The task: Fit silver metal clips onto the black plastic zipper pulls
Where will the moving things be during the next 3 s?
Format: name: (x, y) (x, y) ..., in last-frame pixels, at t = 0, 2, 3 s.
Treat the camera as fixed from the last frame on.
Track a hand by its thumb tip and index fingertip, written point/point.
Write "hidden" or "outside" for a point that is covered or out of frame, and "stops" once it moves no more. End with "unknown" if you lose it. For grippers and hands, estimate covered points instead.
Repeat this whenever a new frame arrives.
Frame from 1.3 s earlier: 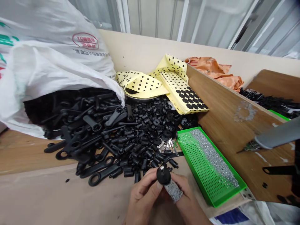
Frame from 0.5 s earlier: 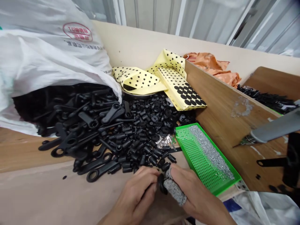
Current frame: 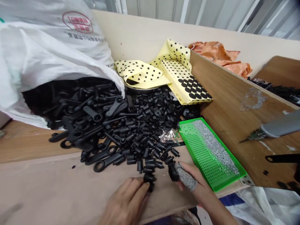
black plastic lever arm with round head: (173, 172) (179, 195) (175, 176)
small black plastic cylinder: (150, 186) hidden (160, 178)
right hand: (177, 173)/(181, 185) (183, 203)/(178, 185) (185, 185)/(179, 166)

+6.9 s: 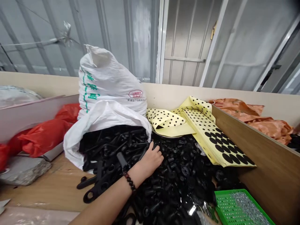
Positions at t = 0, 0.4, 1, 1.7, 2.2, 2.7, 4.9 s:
black plastic lever arm with round head: hidden hidden (190, 212) outside outside outside outside
round black plastic cap: hidden (171, 171) (180, 204) hidden hidden hidden hidden
left hand: (157, 160)/(161, 161) (176, 180)/(174, 165) (182, 218)/(185, 193) outside/(193, 208) outside/(202, 215) outside/(199, 216) outside

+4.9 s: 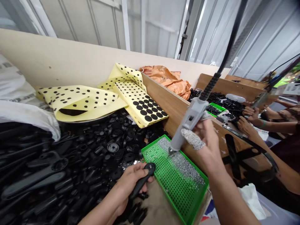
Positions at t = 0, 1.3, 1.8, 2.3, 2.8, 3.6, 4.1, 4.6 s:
black plastic lever arm with round head: (142, 180) (140, 176) (139, 177) (140, 177) (140, 177) (149, 174) (141, 170) (146, 176)
grey electric screwdriver: hidden (166, 128) (171, 126) (174, 128) (174, 133) (181, 124) (189, 135) (168, 127)
left hand: (151, 169)/(151, 171) (149, 163)/(149, 166) (148, 164)/(149, 167) (147, 165)/(149, 167) (148, 166)/(149, 167) (151, 166)/(155, 167) (147, 161)/(150, 162) (152, 170)/(152, 173)

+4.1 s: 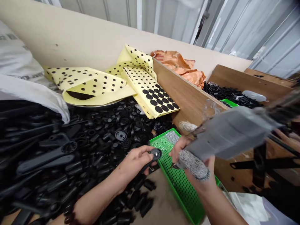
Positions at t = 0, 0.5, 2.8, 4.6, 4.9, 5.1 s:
black plastic lever arm with round head: (149, 162) (153, 169) (154, 165) (156, 164) stops
grey electric screwdriver: (225, 134) (185, 122) hidden (209, 126) (216, 130) (215, 129)
left hand: (156, 154)/(158, 155) (160, 164)/(160, 167) (158, 163)/(159, 167) (156, 158)/(160, 162) (155, 157)/(158, 170) (157, 157)/(162, 166)
right hand: (185, 147)/(180, 155) (162, 131)/(166, 137) unknown

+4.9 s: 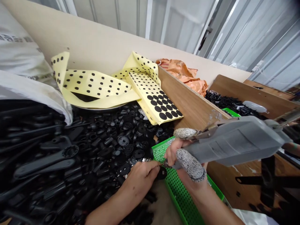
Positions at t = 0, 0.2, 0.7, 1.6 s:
grey electric screwdriver: (230, 144) (228, 144) (230, 146) (235, 149)
left hand: (159, 166)/(161, 180) (161, 166)/(165, 176) (162, 167)/(167, 175) (159, 169)/(167, 174)

